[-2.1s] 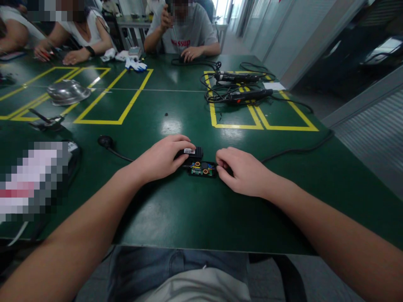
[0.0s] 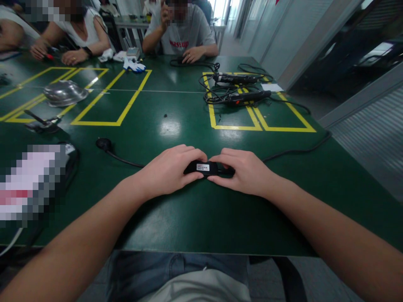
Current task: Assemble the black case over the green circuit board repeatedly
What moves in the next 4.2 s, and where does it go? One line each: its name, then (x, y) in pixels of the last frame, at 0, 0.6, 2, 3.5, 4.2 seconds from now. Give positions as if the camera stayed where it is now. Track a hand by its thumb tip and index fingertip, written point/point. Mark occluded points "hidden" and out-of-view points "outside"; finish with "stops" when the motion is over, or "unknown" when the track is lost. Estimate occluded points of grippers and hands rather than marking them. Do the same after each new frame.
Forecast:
black case cover with white label: (203, 168) (203, 168) (203, 169) (193, 153) (193, 153)
left hand: (200, 175)/(204, 167) (201, 175)/(205, 167) (200, 177)/(205, 167) (189, 171)/(187, 173) (184, 168)/(184, 171)
right hand: (209, 177)/(208, 166) (208, 176)/(208, 167) (208, 179)/(209, 169) (220, 174)/(218, 172) (223, 171)/(223, 171)

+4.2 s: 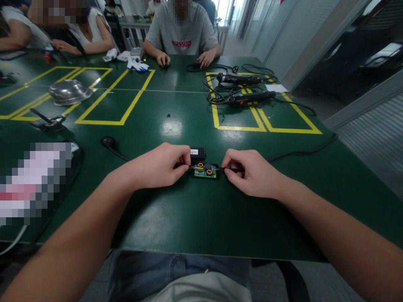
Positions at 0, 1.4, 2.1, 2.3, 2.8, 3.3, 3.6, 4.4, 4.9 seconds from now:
black case cover with white label: (196, 154) (196, 154) (194, 152) (196, 152) (205, 167) (205, 167) (205, 168) (208, 162) (208, 160)
black case bottom shell: (205, 177) (205, 177) (205, 177) (205, 177) (206, 174) (206, 175) (206, 175) (210, 168) (209, 166)
left hand: (187, 169)/(186, 171) (184, 168)/(185, 172) (189, 155)/(197, 148) (193, 157)/(197, 146) (201, 175)/(207, 166) (201, 175)/(204, 170) (202, 175)/(205, 167) (206, 166)/(211, 161) (204, 168)/(209, 160)
right hand: (226, 172)/(226, 172) (220, 172)/(225, 175) (222, 172)/(220, 169) (229, 177)/(222, 162) (213, 175)/(212, 166) (212, 177)/(211, 167) (212, 176)/(212, 167) (210, 171)/(206, 160) (211, 168)/(208, 159)

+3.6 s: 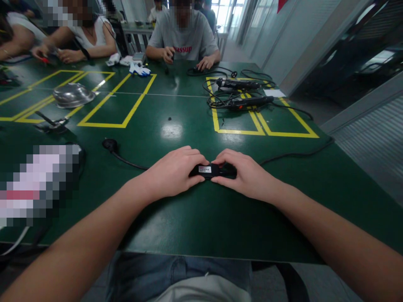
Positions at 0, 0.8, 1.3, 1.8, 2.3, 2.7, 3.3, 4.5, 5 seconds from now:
black case cover with white label: (205, 170) (209, 165) (209, 163) (209, 162) (206, 166) (207, 164) (202, 157) stops
black case bottom shell: (207, 177) (210, 170) (209, 169) (209, 168) (208, 174) (208, 177) (206, 175) (205, 181) (205, 181)
left hand: (202, 178)/(205, 169) (206, 169)/(211, 164) (204, 170)/(209, 162) (203, 170)/(210, 159) (207, 174)/(211, 162) (205, 170)/(208, 161) (191, 157)/(194, 157) (186, 174)/(185, 176) (186, 174)/(186, 177)
right hand: (213, 179)/(212, 170) (210, 174)/(206, 162) (211, 171)/(208, 162) (209, 171)/(208, 161) (209, 175)/(207, 163) (213, 170)/(208, 163) (223, 175)/(224, 172) (222, 178)/(225, 180) (221, 178)/(224, 179)

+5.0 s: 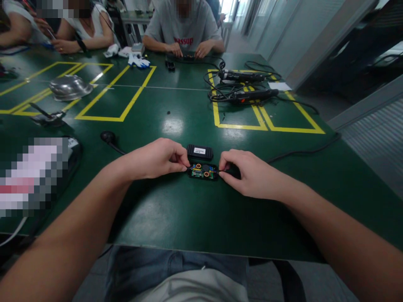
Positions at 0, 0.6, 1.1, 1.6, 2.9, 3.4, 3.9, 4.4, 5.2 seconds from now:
black case cover with white label: (200, 153) (200, 153) (200, 153) (202, 152) (204, 169) stops
left hand: (185, 169)/(184, 172) (187, 169)/(186, 172) (192, 167)/(187, 170) (192, 156)/(197, 146) (193, 177)/(202, 166) (194, 178)/(198, 168) (198, 180)/(198, 170) (199, 179)/(200, 166) (199, 179)/(200, 167)
right hand: (220, 173)/(223, 174) (217, 172)/(220, 175) (217, 173)/(221, 175) (218, 171)/(220, 173) (212, 179)/(212, 169) stops

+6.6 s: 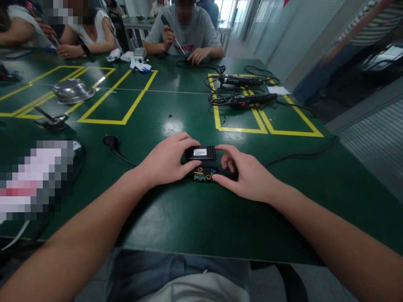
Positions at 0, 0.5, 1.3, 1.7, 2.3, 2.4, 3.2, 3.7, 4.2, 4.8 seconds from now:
black case cover with white label: (201, 153) (196, 152) (198, 152) (198, 152) (198, 152) (198, 152) (196, 152) (211, 174) (207, 171) (206, 172)
left hand: (199, 162)/(200, 151) (192, 157)/(195, 141) (192, 169)/(190, 171) (188, 171)/(190, 173) (188, 170)/(190, 171) (188, 172)/(189, 174) (191, 156)/(196, 143) (204, 183)/(214, 168) (200, 181)/(203, 172) (201, 182)/(203, 174)
right hand: (212, 176)/(213, 152) (221, 177)/(222, 175) (222, 174)/(226, 175) (222, 175)/(226, 178) (221, 176)/(225, 178) (222, 177)/(226, 178) (221, 174)/(223, 177) (216, 182)/(216, 169) (213, 181)/(212, 173) (211, 183)/(212, 174)

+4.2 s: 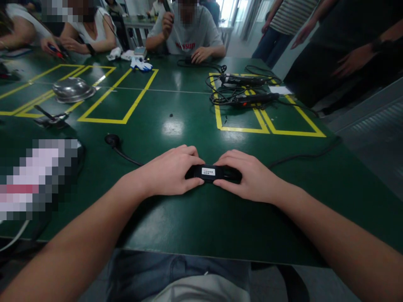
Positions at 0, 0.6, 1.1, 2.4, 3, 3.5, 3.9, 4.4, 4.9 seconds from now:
black case cover with white label: (208, 172) (208, 173) (206, 156) (199, 151) (199, 151) (199, 151) (198, 152) (207, 169) (205, 169)
left hand: (201, 182)/(205, 172) (203, 182)/(204, 174) (200, 166)/(203, 154) (193, 172)/(192, 172) (188, 174)/(190, 177) (188, 173)/(188, 178) (192, 157)/(196, 145) (198, 175)/(206, 165) (198, 177)/(203, 166)
right hand: (214, 182)/(213, 173) (212, 183)/(214, 174) (214, 177)/(216, 147) (223, 175)/(224, 176) (224, 178)/(227, 181) (223, 177)/(226, 180) (222, 176)/(222, 174) (221, 179)/(212, 156) (214, 179)/(212, 169)

